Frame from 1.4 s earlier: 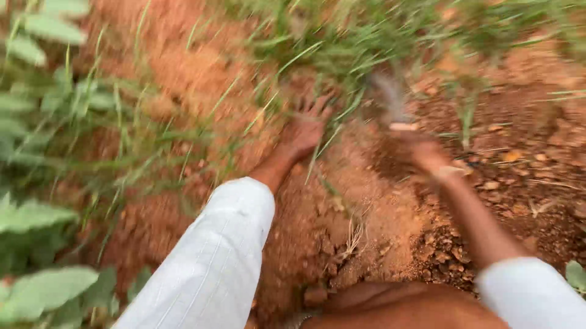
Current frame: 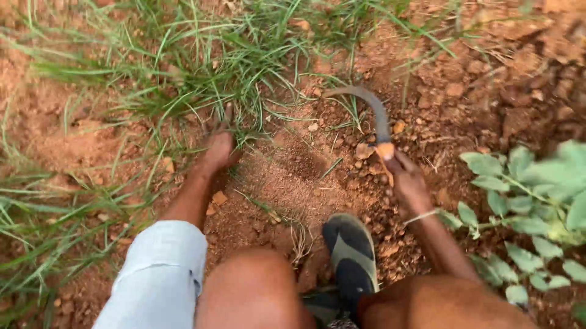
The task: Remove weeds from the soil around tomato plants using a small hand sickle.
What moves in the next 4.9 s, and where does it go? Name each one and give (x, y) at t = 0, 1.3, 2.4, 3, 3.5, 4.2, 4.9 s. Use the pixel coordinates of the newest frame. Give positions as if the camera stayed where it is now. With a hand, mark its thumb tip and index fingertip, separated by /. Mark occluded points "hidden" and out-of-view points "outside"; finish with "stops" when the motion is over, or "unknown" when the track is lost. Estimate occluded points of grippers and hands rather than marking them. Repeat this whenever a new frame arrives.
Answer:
hand sickle with orange handle: (380, 121) (386, 73) (373, 49) (373, 80) (347, 77) (347, 76) (351, 60)
bunch of green grassy weeds: (298, 23) (298, 23) (290, 14) (289, 53) (309, 34) (314, 27) (296, 49)
left hand: (239, 149)/(242, 130) outside (243, 2)/outside (293, 79)/(291, 73) (288, 22)/(308, 6) (306, 1)/(303, 3) (283, 46)/(288, 48)
right hand: (383, 149)/(378, 145) (391, 107)/(392, 96) (384, 72)/(384, 65) (372, 102)/(378, 97) (350, 117)/(352, 113) (343, 107)/(347, 107) (349, 100)/(355, 99)

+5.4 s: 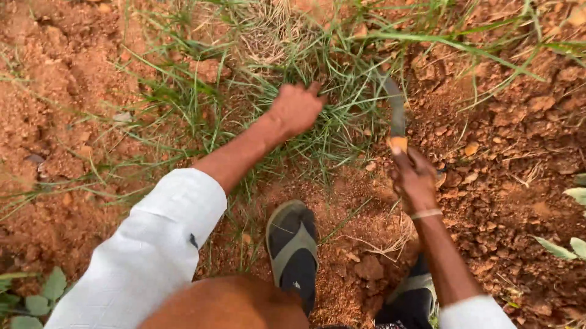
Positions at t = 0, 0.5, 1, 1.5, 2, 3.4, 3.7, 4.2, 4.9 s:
hand sickle with orange handle: (397, 111) (371, 92) (372, 99) (381, 100) (374, 116) (368, 93) (362, 104) (366, 90) (290, 132)
bunch of green grassy weeds: (320, 105) (318, 107) (317, 102) (331, 83) (330, 70) (304, 121) (301, 130) (281, 149) (244, 183)
left hand: (305, 107)/(311, 102) (300, 104)/(314, 92) (306, 101)/(320, 85) (325, 74)/(318, 62) (323, 46)/(319, 47) (290, 122)/(291, 116) (283, 127)/(278, 116) (263, 159)/(259, 157) (238, 186)/(232, 162)
right hand: (387, 140)/(384, 137) (362, 129)/(364, 127) (364, 136)/(365, 134) (369, 139)/(374, 137) (367, 150)/(368, 142) (371, 136)/(371, 126) (380, 138)/(381, 132) (391, 120)/(390, 108) (312, 147)/(317, 137)

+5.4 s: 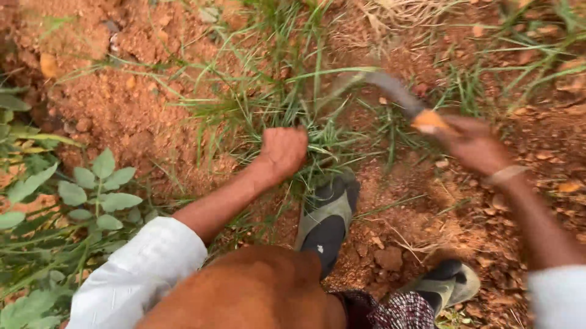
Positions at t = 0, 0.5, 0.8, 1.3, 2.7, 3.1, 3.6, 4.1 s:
hand sickle with orange handle: (405, 99) (443, 101) (389, 105) (449, 82) (359, 82) (388, 55) (386, 43) (426, 55)
bunch of green grassy weeds: (307, 144) (312, 140) (297, 127) (302, 112) (311, 98) (314, 76) (308, 81) (294, 66)
reddish-brown stone: (320, 10) (320, 10) (320, 10) (320, 10) (320, 10) (318, 4) outside outside
left hand: (296, 145)/(297, 147) (306, 147)/(297, 140) (291, 133)/(284, 128) (299, 107)/(305, 77) (297, 100)/(297, 95) (320, 54)/(317, 39) (301, 66)/(301, 61) (294, 42)/(283, 56)
right hand: (424, 131)/(420, 121) (446, 142)/(448, 127) (428, 141)/(424, 128) (462, 131)/(465, 117) (391, 114)/(399, 104) (409, 86)/(419, 79) (408, 88)/(410, 77) (414, 95)/(417, 91)

